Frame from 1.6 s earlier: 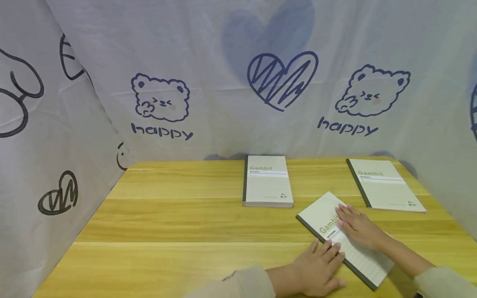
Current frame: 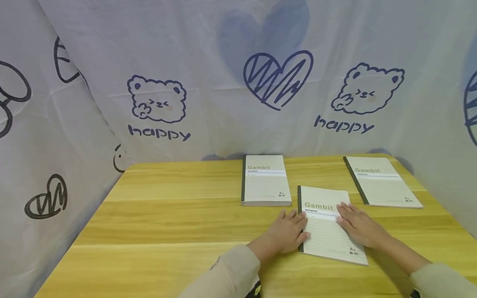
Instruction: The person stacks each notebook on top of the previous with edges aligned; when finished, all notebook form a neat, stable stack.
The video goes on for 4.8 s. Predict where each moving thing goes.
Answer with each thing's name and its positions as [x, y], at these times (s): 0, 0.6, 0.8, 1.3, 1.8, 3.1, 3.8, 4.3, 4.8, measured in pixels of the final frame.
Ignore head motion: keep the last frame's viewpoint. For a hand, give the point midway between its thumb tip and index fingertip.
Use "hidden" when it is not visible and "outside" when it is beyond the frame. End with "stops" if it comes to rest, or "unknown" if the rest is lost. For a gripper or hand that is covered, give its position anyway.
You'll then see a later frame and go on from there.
white Gambit notebook: [329, 223] [329, 222] [329, 222] [329, 222] [330, 222] [310, 191] [287, 177] [272, 176] [269, 174]
left hand: [304, 222] [305, 218] [307, 221] [310, 227] [305, 227] [283, 201] [264, 185] [252, 183] [249, 183]
right hand: [330, 210] [344, 206] [344, 211] [338, 218] [338, 217] [328, 204] [307, 187] [292, 183] [285, 184]

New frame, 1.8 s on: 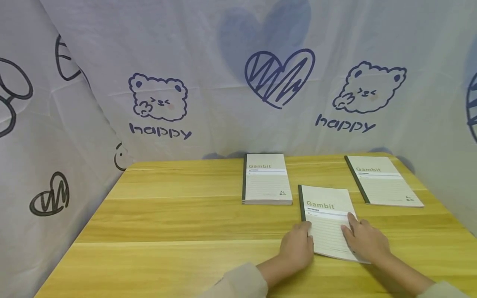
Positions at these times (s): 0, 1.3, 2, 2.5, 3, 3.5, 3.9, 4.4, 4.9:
white Gambit notebook: [331, 221] [311, 190] [288, 176] [273, 175] [270, 173] [267, 174] stops
left hand: [305, 226] [284, 199] [265, 184] [253, 182] [250, 182] [248, 182] [246, 184] [246, 191] [246, 190]
right hand: [339, 216] [329, 203] [308, 186] [293, 182] [286, 183] [283, 183] [281, 185] stops

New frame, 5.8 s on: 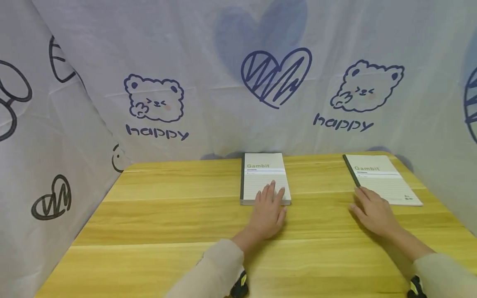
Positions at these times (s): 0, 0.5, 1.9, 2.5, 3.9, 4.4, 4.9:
white Gambit notebook: [381, 179] [381, 179] [378, 181] [367, 184] [339, 190] [334, 194] [330, 199]
left hand: [281, 195] [304, 208] [336, 211] unknown
right hand: [344, 193] [368, 200] [372, 206] [364, 211] [342, 216] [344, 212] [347, 211]

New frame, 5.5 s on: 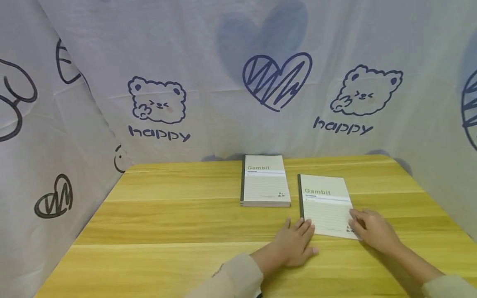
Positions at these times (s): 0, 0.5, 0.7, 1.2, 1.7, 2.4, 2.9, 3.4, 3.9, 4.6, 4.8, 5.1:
white Gambit notebook: [326, 205] [325, 206] [324, 205] [324, 206] [324, 207] [324, 205] [321, 195] [314, 188] [297, 184] [270, 176] [267, 175] [266, 176]
left hand: [311, 232] [310, 225] [306, 214] [307, 212] [304, 212] [304, 213] [299, 201] [289, 198] [273, 195] [249, 187] stops
right hand: [342, 213] [339, 216] [339, 216] [338, 216] [336, 217] [339, 213] [340, 205] [331, 200] [314, 197] [287, 185] [284, 183] [282, 183]

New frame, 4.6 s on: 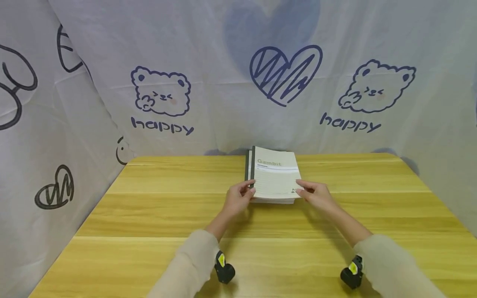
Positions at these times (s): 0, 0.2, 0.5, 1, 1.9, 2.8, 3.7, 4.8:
white Gambit notebook: [275, 172] [271, 172] [271, 172] [270, 172] [269, 172] [269, 173] [269, 183] [271, 197]
stack of white Gambit notebooks: [270, 201] [270, 201] [270, 201] [270, 201] [270, 201] [273, 200] [278, 216] [279, 237]
left hand: [253, 183] [251, 181] [251, 182] [248, 187] [247, 187] [250, 183] [251, 194] [251, 209]
right hand: [292, 183] [288, 181] [287, 180] [286, 181] [283, 184] [283, 183] [284, 194] [287, 210]

